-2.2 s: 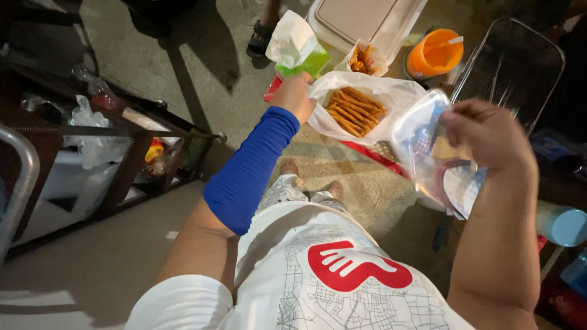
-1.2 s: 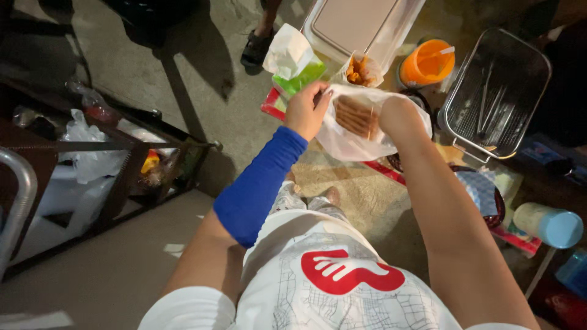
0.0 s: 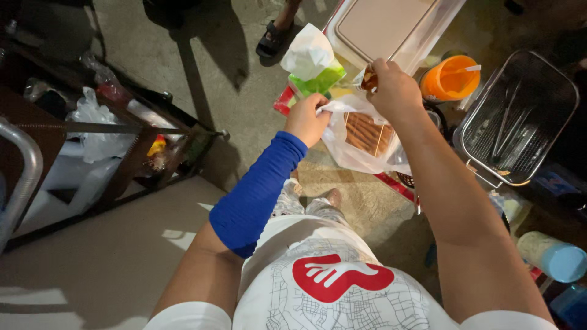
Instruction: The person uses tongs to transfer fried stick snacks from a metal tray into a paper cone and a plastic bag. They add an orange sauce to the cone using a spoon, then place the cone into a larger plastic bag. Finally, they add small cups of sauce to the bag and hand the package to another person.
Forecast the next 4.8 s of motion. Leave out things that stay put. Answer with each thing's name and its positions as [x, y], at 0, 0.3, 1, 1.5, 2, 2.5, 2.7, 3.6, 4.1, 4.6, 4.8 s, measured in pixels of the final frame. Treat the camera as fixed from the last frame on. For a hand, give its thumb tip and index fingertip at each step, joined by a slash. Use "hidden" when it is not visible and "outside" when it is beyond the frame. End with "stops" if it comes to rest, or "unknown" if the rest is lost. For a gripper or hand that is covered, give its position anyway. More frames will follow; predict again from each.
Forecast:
white plastic bag: [365, 136] [373, 136] [379, 129] [379, 131] [380, 143] [383, 139] [382, 132] [374, 69] stops
clear tub of fried sticks: [368, 134] [368, 134] [368, 134] [368, 134] [368, 134] [375, 134] [373, 129] [369, 76] stops
clear rectangular lid: [368, 134] [368, 134] [368, 134] [368, 134] [368, 134] [374, 134] [372, 129] [371, 80] stops
paper cone of fried snacks: [367, 79] [388, 67] [378, 126] [347, 112] [482, 101] stops
left hand: [328, 111]/[326, 103] [332, 118]/[322, 102] [344, 106]/[340, 98] [345, 97]/[339, 93] [358, 108]/[349, 107] [359, 106]/[368, 93] [357, 112]/[360, 94] [409, 76]/[425, 53] [397, 73]/[407, 57] [370, 57]/[409, 92] [381, 48]/[418, 76]
right hand: [368, 96]/[375, 69] [393, 79]/[410, 54] [368, 126]/[378, 130] [337, 109]/[338, 106] [412, 155]/[444, 147] [444, 146]/[440, 143] [434, 144]/[435, 141] outside outside outside outside

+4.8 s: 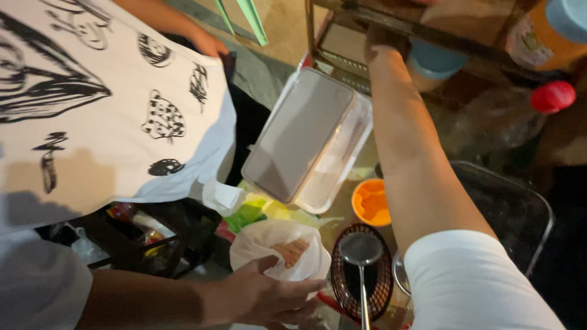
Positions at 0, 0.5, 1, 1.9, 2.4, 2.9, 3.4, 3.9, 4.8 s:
small white empty cup: hidden [377, 32] [402, 54] outside outside [396, 318] [396, 318] [396, 318] [391, 320]
stack of small white cups: [395, 25] [377, 32] [404, 53] outside outside outside outside outside outside
left hand: [276, 251]/[319, 281] [249, 253]/[282, 269] outside/[302, 328] outside [374, 303]/[374, 297] outside outside outside [391, 318]/[385, 298]
right hand: [374, 31]/[379, 23] [377, 37]/[384, 21] [390, 69]/[412, 52] outside outside outside outside outside outside

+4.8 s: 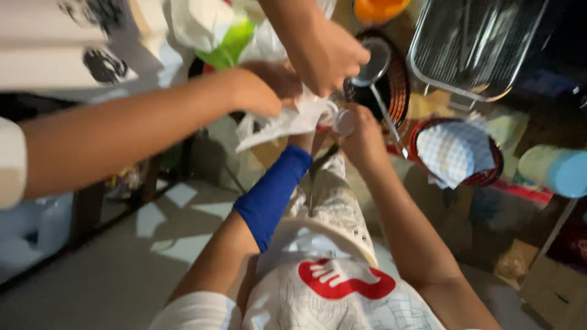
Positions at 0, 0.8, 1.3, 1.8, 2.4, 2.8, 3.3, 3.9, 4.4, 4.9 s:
small white empty cup: [327, 114] [319, 119] [314, 132] [309, 143] [352, 151] [385, 142] stops
stack of small white cups: [346, 122] outside hidden hidden hidden hidden hidden hidden hidden hidden
small white cup of orange sauce: hidden hidden hidden hidden [392, 127] [381, 153] [410, 172] [415, 171] [412, 167] [388, 174]
small round cup lid: hidden hidden hidden hidden [395, 121] [382, 151] [412, 170] [426, 170] [429, 166] [438, 148]
left hand: [328, 119]/[320, 105] [284, 118]/[288, 114] [227, 194]/[236, 179] [305, 161]/[297, 145] [349, 155]/[337, 133] [353, 146]/[367, 149] [392, 150]/[407, 165] [398, 150]/[415, 164] [398, 145]/[419, 158] [373, 153]/[393, 173]
right hand: [333, 132]/[345, 104] outside unknown

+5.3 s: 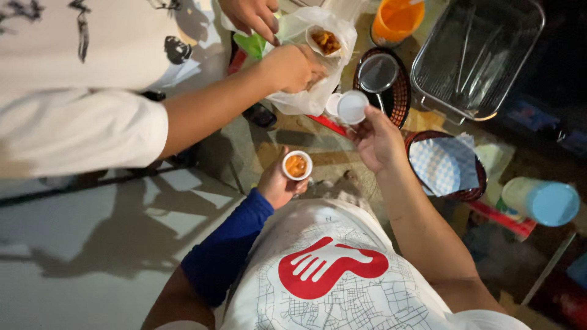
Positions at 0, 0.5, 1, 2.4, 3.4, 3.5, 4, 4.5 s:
small white cup of orange sauce: [296, 165] [247, 167] [202, 182] [201, 172] [204, 168] [199, 164] [160, 196] [106, 204]
small round cup lid: [352, 107] [300, 135] [265, 121] [291, 129] [290, 51] [283, 59] [182, 133] hidden
left hand: [283, 148]/[304, 166] [232, 161]/[250, 158] [186, 181]/[205, 174] [184, 166]/[205, 158] [183, 171]/[204, 158] [179, 167]/[201, 153] [140, 207]/[158, 186] [85, 215]/[97, 194]
right hand: [371, 110]/[362, 108] [314, 135]/[310, 135] [278, 121]/[275, 120] [304, 131]/[304, 130] [288, 55]/[293, 55] [278, 63]/[280, 60] [185, 141]/[181, 130] [120, 177]/[119, 163]

